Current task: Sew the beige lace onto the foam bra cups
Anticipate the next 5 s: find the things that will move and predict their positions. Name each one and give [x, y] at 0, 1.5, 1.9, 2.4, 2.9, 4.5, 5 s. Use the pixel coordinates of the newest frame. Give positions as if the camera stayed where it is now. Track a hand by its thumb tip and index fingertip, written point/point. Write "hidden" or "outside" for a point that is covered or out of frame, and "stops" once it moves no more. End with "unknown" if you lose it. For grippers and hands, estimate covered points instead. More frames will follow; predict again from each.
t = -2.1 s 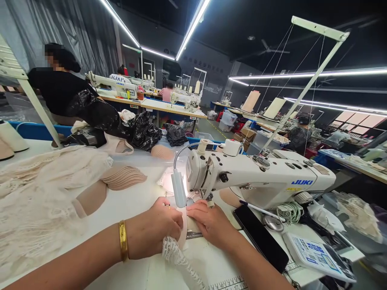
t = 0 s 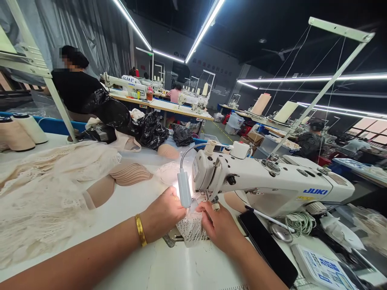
foam bra cup with lace attached: [189, 216] [184, 212] [188, 211] [187, 210] [188, 209] [177, 189] [163, 184]
left hand: [181, 208]/[179, 218] [176, 222]/[175, 231] [171, 214]/[175, 223] [174, 214]/[174, 225] [173, 215]/[174, 224] [179, 209]/[182, 217] [152, 193]/[152, 198]
right hand: [206, 213]/[198, 212] [203, 219]/[190, 216] [202, 214]/[192, 210] [201, 213]/[192, 205] [204, 212]/[197, 207] [199, 219]/[191, 219] [199, 219]/[191, 216]

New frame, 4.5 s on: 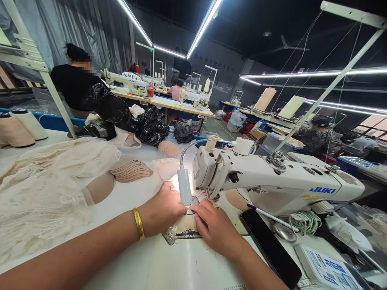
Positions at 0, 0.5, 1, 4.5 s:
foam bra cup with lace attached: [177, 187] [162, 182] [168, 189] hidden
left hand: [179, 206]/[182, 215] [152, 190]/[151, 195] [178, 209]/[181, 216] [90, 202]/[109, 180]

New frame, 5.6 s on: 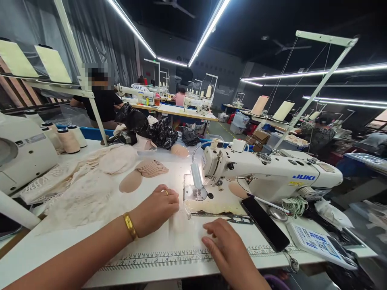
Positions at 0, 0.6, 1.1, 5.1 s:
beige lace piece: hidden [185, 248] [178, 237] [167, 218]
left hand: [172, 203]/[174, 214] [179, 230]/[187, 210] [182, 214]/[171, 228] [170, 170]/[171, 168]
right hand: [207, 236]/[203, 229] [189, 226]/[191, 238] [197, 221]/[192, 225] [185, 209]/[186, 219]

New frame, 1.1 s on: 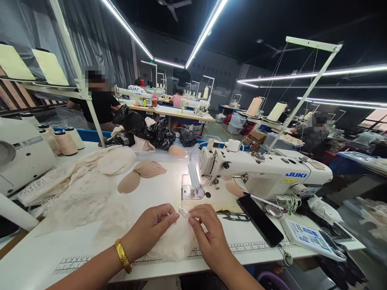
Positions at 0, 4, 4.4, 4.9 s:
beige lace piece: [175, 235] [165, 217] [170, 226] [176, 243]
pale foam cup piece: hidden hidden [150, 168] [138, 183]
left hand: [180, 213]/[169, 227] [168, 170]/[169, 169] [159, 170]/[158, 172] [170, 230]/[169, 217]
right hand: [194, 219]/[189, 223] [182, 208]/[184, 218] [185, 205]/[187, 213] [183, 218]/[184, 218]

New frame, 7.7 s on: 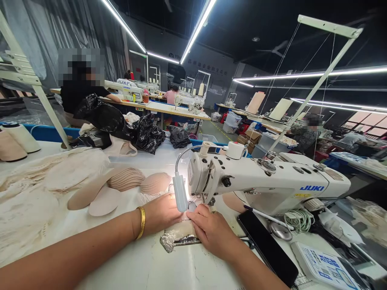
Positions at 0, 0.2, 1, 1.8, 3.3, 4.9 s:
beige lace piece: [177, 226] [177, 226] [173, 217] [129, 281] outside [183, 243]
beige foam bra cup: [178, 214] [179, 215] [175, 208] outside [187, 285] [184, 221]
left hand: [182, 212]/[181, 217] [183, 213]/[181, 216] [170, 205]/[174, 212] [138, 281]/[153, 262] outside unknown
right hand: [198, 222]/[187, 220] [198, 223]/[187, 225] [192, 223]/[185, 224] outside [190, 250]/[184, 254] [203, 222]/[189, 224]

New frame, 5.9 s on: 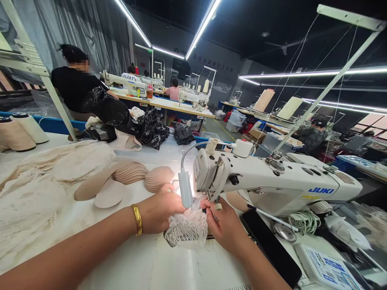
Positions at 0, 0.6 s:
beige lace piece: [186, 226] [183, 213]
left hand: [173, 222]/[182, 222] [173, 238]/[178, 222]
right hand: [210, 209]/[201, 209] [203, 216]/[199, 223]

